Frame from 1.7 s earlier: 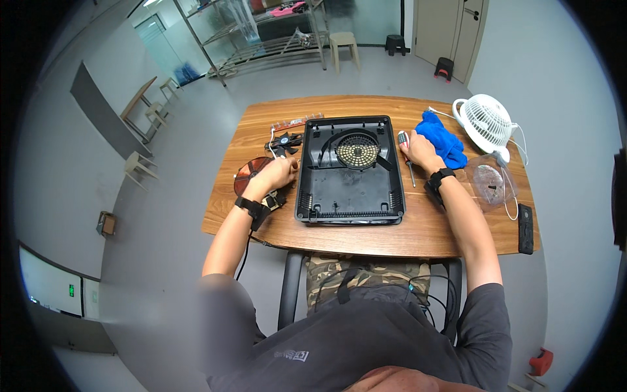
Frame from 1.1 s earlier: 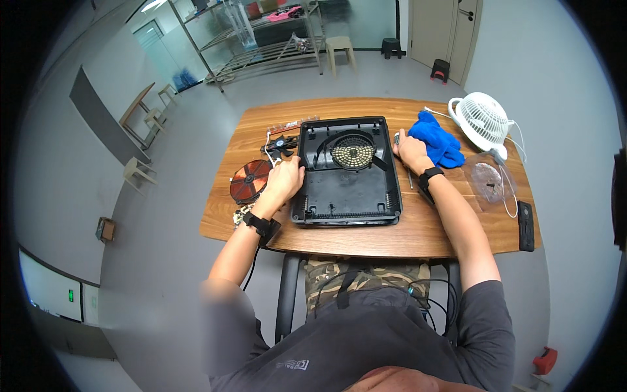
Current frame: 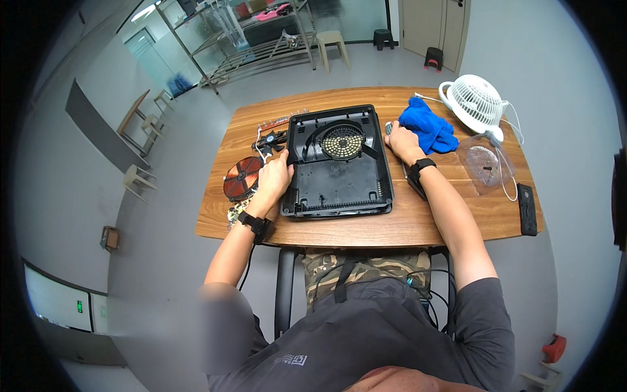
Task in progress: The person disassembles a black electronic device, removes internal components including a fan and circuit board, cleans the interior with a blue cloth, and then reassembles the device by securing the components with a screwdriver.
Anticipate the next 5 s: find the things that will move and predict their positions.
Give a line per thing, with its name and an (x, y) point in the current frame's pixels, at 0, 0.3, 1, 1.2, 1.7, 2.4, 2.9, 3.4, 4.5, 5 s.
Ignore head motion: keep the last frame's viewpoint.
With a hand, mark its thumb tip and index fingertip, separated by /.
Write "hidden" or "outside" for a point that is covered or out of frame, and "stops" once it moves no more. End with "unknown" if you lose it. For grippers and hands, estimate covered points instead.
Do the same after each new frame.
black plastic device casing: (336, 161) (336, 160) (335, 161) (334, 160) (337, 161) (339, 161) (346, 169) hidden hidden (337, 165)
blue cloth: (428, 126) (428, 126) (428, 126) (428, 126) (422, 128) (367, 105) (322, 134) (320, 135) (319, 127) (311, 132)
left hand: (291, 168)/(285, 152) (290, 167)/(279, 154) (289, 164)/(281, 156) (288, 165)/(280, 155) (308, 170)/(302, 145) (346, 206)/(347, 171) (350, 205)/(352, 172) unknown
right hand: (386, 136)/(395, 128) (385, 135)/(394, 128) (385, 137)/(394, 129) (384, 136)/(394, 128) (408, 117)/(417, 105) (353, 102)/(354, 79) (304, 137)/(296, 119) (305, 139)/(297, 126) (308, 137)/(305, 125) (296, 138)/(292, 127)

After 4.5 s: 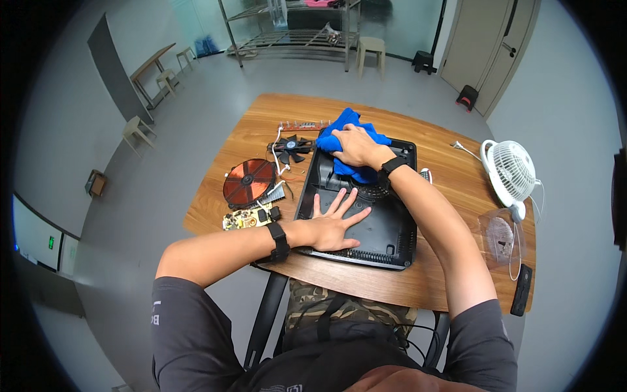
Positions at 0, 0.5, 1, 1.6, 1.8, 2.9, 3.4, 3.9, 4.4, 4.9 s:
blue cloth: (349, 145) (340, 151) (335, 157) (326, 158) (341, 157) (342, 161) (340, 161) (355, 161) (353, 156) (362, 165)
right hand: (336, 155)/(335, 139) (324, 155)/(323, 140) (324, 181)/(313, 165) (318, 186)/(309, 173) (327, 152)/(321, 134) (348, 187)/(336, 172) (341, 187)/(333, 169) (362, 190)/(356, 175) (370, 177)/(361, 161) (374, 192)/(363, 181)

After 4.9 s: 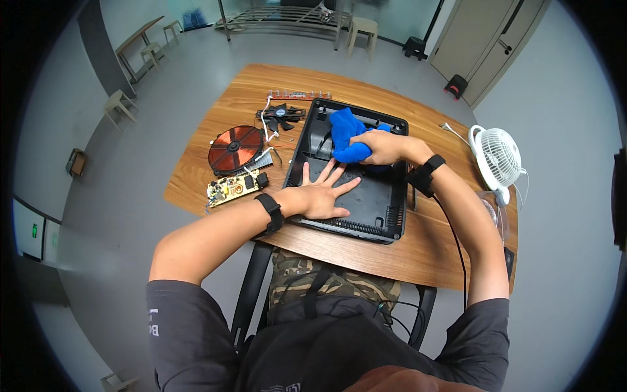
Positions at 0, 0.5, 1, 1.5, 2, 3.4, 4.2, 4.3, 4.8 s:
blue cloth: (350, 136) (356, 132) (360, 132) (349, 123) (349, 123) (394, 132) (399, 154) (400, 152) (392, 161)
left hand: (349, 216)/(356, 181) (348, 216)/(356, 182) (350, 214)/(357, 181) (347, 215)/(356, 181) (337, 212)/(344, 165) unknown
right hand: (362, 164)/(351, 152) (372, 156)/(356, 142) (371, 129)/(357, 115) (357, 136)/(352, 112) (362, 130)/(350, 109) (391, 129)/(389, 118) (402, 167)/(398, 145) (405, 166)/(401, 143) (397, 177)/(397, 154)

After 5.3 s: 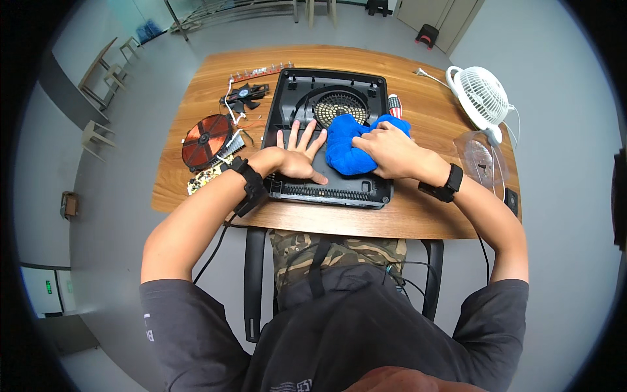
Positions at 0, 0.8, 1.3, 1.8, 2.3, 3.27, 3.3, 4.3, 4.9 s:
blue cloth: (353, 145) (352, 172) (350, 168) (340, 158) (304, 141) (289, 175) (290, 173) (339, 157) (433, 116)
right hand: (374, 165)/(363, 151) (368, 191)/(350, 178) (367, 185)/(346, 173) (348, 174)/(335, 155) (299, 140)/(299, 120) (302, 197)/(287, 183) (303, 196)/(288, 181) (354, 159)/(349, 142) (440, 113)/(447, 98)

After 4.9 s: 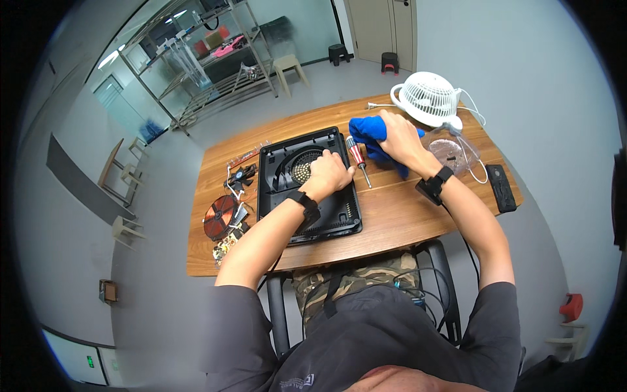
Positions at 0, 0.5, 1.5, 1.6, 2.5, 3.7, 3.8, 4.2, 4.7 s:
black plastic device casing: (308, 185) (305, 187) (296, 154) (302, 161) (301, 193) stops
blue cloth: (377, 139) (379, 142) (359, 118) (358, 120) (306, 167) (275, 157) (278, 151) (277, 148) (314, 139)
left hand: (353, 169)/(331, 161) (345, 166)/(338, 165) (257, 110)/(271, 118) (257, 122)/(273, 129) (273, 186)/(254, 186) (284, 189)/(259, 189) stops
right hand: (382, 134)/(381, 119) (387, 137)/(385, 123) (368, 114)/(366, 97) (367, 116)/(366, 98) (298, 187)/(296, 165) (276, 167)/(269, 155) (279, 160)/(271, 149) (272, 151)/(269, 140) (300, 143)/(302, 132)

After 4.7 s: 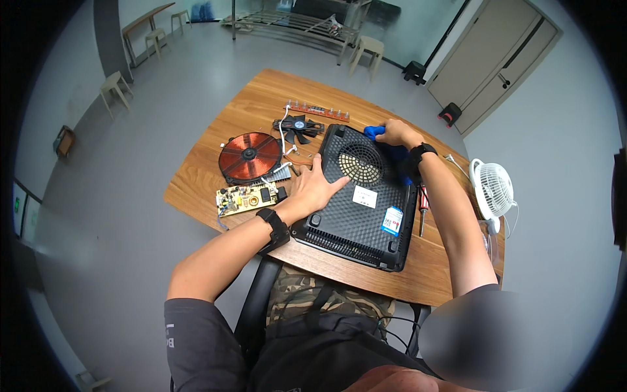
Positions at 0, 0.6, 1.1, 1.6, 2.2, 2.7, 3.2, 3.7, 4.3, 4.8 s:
blue cloth: (389, 147) (418, 167) (413, 176) (401, 193) (398, 234) (358, 230) (387, 231) (353, 221) (378, 225) (368, 197)
left hand: (347, 180)/(315, 155) (347, 179)/(314, 154) (342, 175)/(312, 155) (341, 171)/(311, 150) stops
right hand: (376, 140)/(380, 130) (413, 145)/(420, 143) (408, 173)/(418, 162) (397, 215)/(399, 195) (396, 264)/(398, 245) (342, 267)/(332, 257) (382, 272)/(376, 255) (324, 252)/(315, 243) (377, 252)/(365, 235) (350, 218)/(343, 197)

